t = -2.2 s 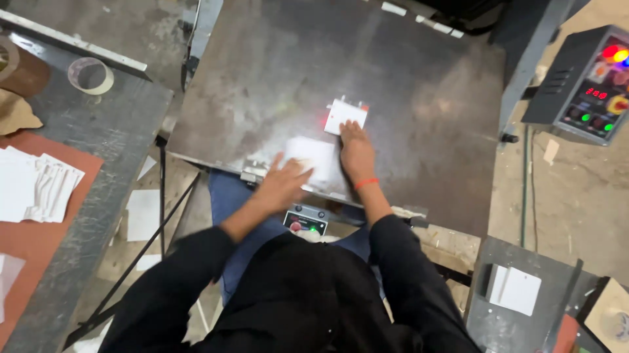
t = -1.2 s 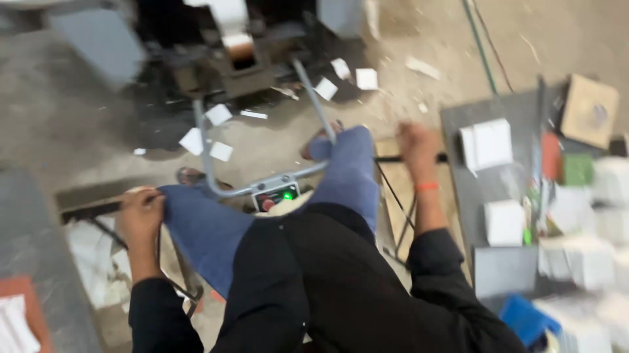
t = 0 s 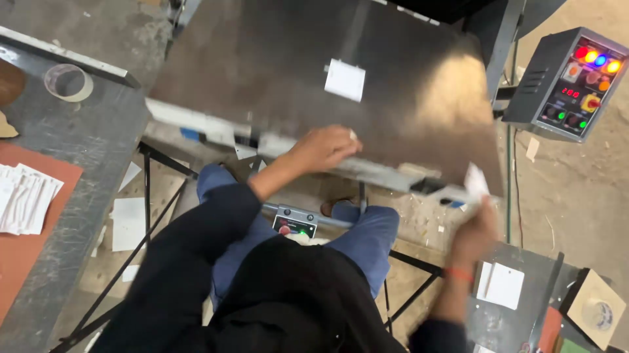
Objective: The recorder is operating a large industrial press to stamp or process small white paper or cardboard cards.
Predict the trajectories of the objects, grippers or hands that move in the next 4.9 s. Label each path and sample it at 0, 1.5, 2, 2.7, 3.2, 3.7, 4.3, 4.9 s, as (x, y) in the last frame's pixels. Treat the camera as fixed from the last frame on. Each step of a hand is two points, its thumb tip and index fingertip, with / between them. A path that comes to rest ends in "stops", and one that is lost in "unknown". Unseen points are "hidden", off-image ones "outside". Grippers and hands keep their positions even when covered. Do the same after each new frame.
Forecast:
small white card: (477, 183) hidden hidden (338, 101) (24, 171) hidden hidden hidden
small white card: (505, 286) (508, 290) (508, 295) (370, 117) (347, 66) hidden hidden (376, 22)
small white card: hidden hidden hidden (515, 277) (515, 277) (515, 277) (528, 287) (552, 263)
left hand: (350, 153)/(353, 148) (247, 195)/(247, 189) (288, 214)/(289, 208) (344, 152)/(344, 123) (57, 196)/(51, 185) (98, 203)/(98, 197) (296, 219)/(300, 211) (339, 198)/(340, 195)
right hand: (470, 215)/(474, 196) (492, 285)/(508, 297) (490, 292)/(498, 298) (374, 146)/(373, 129) (343, 82)/(347, 76) (364, 180)/(363, 175) (505, 287)/(518, 298) (537, 283)/(536, 272)

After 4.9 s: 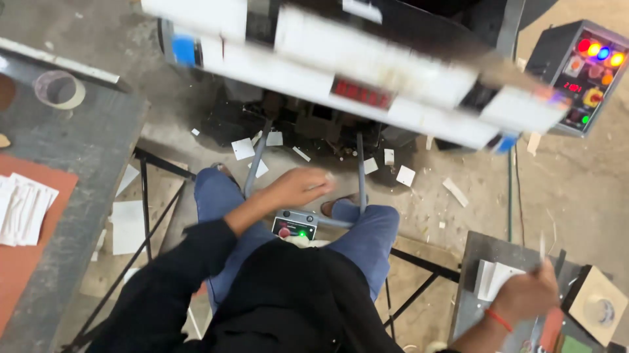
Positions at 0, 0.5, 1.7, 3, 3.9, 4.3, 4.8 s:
small white card: (362, 10) (305, 155) hidden hidden hidden hidden hidden
small white card: (543, 250) (331, 116) hidden (318, 141) hidden hidden hidden
small white card: hidden (510, 276) (511, 277) (335, 121) hidden hidden hidden
left hand: (329, 189)/(330, 187) (299, 192)/(307, 166) (259, 209)/(265, 196) (325, 190)/(326, 149) (91, 222)/(84, 211) (281, 221)/(280, 214) (296, 219)/(298, 212)
right hand: (528, 271)/(527, 259) (339, 135)/(333, 120) (496, 273)/(512, 285) (346, 142)/(339, 126) (399, 168)/(399, 162) (503, 285)/(521, 294) (507, 296)/(506, 303)

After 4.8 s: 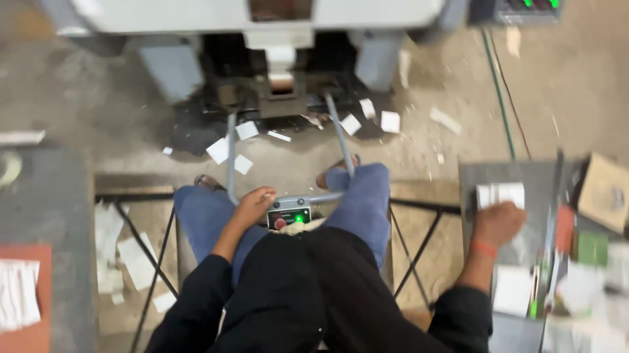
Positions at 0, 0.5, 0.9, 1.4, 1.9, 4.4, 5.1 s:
small white card: hidden (258, 58) (205, 167) outside hidden hidden hidden
small white card: (507, 199) (361, 100) (251, 81) hidden hidden hidden hidden
left hand: (274, 201)/(275, 193) (294, 117)/(295, 110) (214, 194)/(216, 180) (3, 323)/(4, 317) (253, 232)/(256, 226) (181, 216)/(175, 209) (284, 242)/(286, 237)
right hand: (498, 206)/(499, 213) (387, 126)/(383, 102) (278, 100)/(263, 88) (249, 15)/(249, 3) (488, 192)/(505, 199) (475, 219)/(501, 226) (491, 227)/(494, 226)

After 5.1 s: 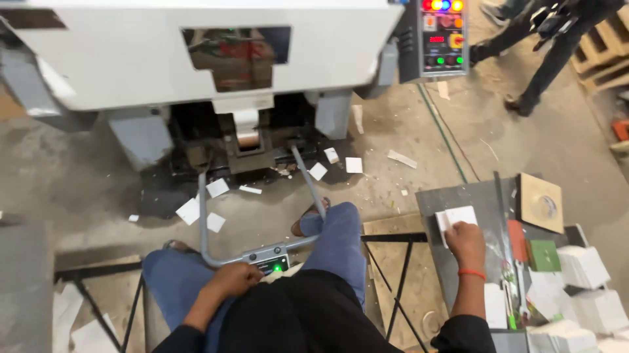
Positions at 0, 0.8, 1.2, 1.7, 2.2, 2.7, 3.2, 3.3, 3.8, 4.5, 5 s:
small white card: hidden (228, 187) outside hidden hidden hidden hidden hidden hidden hidden hidden
small white card: (461, 222) (233, 138) (217, 86) hidden hidden hidden (214, 139) (215, 175) outside hidden hidden
small white card: hidden (421, 226) (421, 226) (421, 226) (445, 219) (465, 193) (216, 133) (210, 140) (168, 62) hidden hidden
small white card: hidden hidden hidden hidden hidden (424, 209) (424, 209) (424, 209) (424, 209) (446, 218) (456, 223)
left hand: (258, 280)/(260, 275) (239, 226)/(234, 196) outside (77, 309)/(61, 302) (246, 265)/(248, 257) (228, 231)/(229, 228) (249, 184)/(231, 152) (237, 219)/(227, 186) outside (244, 279)/(251, 267) (232, 246)/(234, 237)
right hand: (452, 229)/(455, 227) (249, 152)/(235, 141) (217, 98)/(222, 88) (377, 176)/(376, 167) (435, 227)/(445, 228) (467, 212)/(464, 209) (254, 145)/(239, 132) (240, 151)/(226, 139) (186, 80)/(189, 60) (426, 229)/(447, 235) (441, 227)/(446, 232)

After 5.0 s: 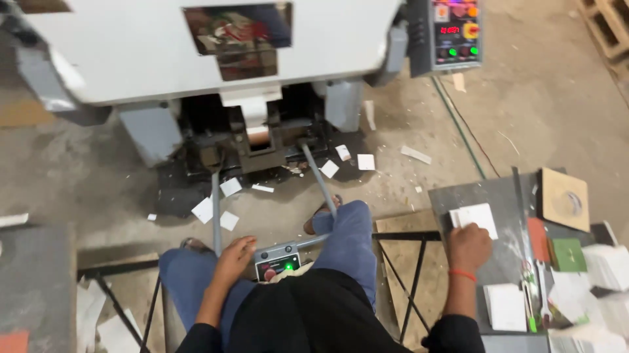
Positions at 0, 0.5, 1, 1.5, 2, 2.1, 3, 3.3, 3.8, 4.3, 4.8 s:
small white card: hidden (208, 91) (168, 247) outside hidden hidden hidden hidden hidden hidden hidden
small white card: (477, 222) (373, 126) (227, 138) (205, 54) (204, 67) (204, 70) (203, 90) (225, 140) outside hidden hidden
small white card: hidden (405, 239) (405, 239) (405, 239) (468, 196) (465, 198) (413, 146) (240, 146) (215, 111) hidden hidden
left hand: (251, 250)/(252, 241) (263, 174)/(267, 166) (188, 264)/(187, 248) outside (216, 256)/(215, 250) (242, 256)/(242, 248) (264, 203)/(270, 187) (265, 184)/(248, 154) outside (94, 333)/(94, 327) (285, 276)/(289, 271)
right hand: (460, 225)/(466, 230) (395, 149)/(389, 132) (250, 151)/(233, 139) (214, 65)/(213, 46) (446, 204)/(467, 204) (448, 213)/(467, 216) (430, 168)/(425, 154) (277, 153)/(263, 137) (227, 122)/(232, 111) (387, 178)/(387, 168) (472, 221)/(478, 226)

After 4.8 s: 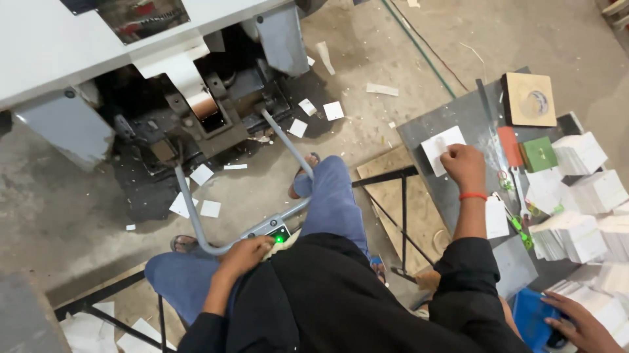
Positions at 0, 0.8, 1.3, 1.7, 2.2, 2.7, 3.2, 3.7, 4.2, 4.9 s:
small white card: hidden (126, 78) (153, 235) outside hidden hidden hidden hidden hidden hidden
small white card: (444, 149) (369, 74) (180, 115) (112, 46) hidden hidden hidden (193, 177) outside hidden
small white card: hidden (415, 176) (415, 176) (415, 176) (439, 137) (442, 140) (446, 96) (146, 160) (49, 107) hidden
left hand: (267, 245)/(271, 239) (214, 158)/(218, 137) (177, 251)/(174, 234) outside (132, 286)/(127, 276) (251, 231)/(253, 223) (228, 210)/(230, 196) (224, 214)/(205, 186) outside (215, 253)/(214, 245)
right hand: (444, 154)/(450, 158) (385, 100)/(378, 89) (203, 130)/(184, 125) (116, 67)/(116, 39) (407, 138)/(428, 130) (437, 149)/(440, 149) (458, 117)/(453, 105) (208, 144)/(189, 137) (122, 90)/(122, 69) (425, 161)/(442, 160)

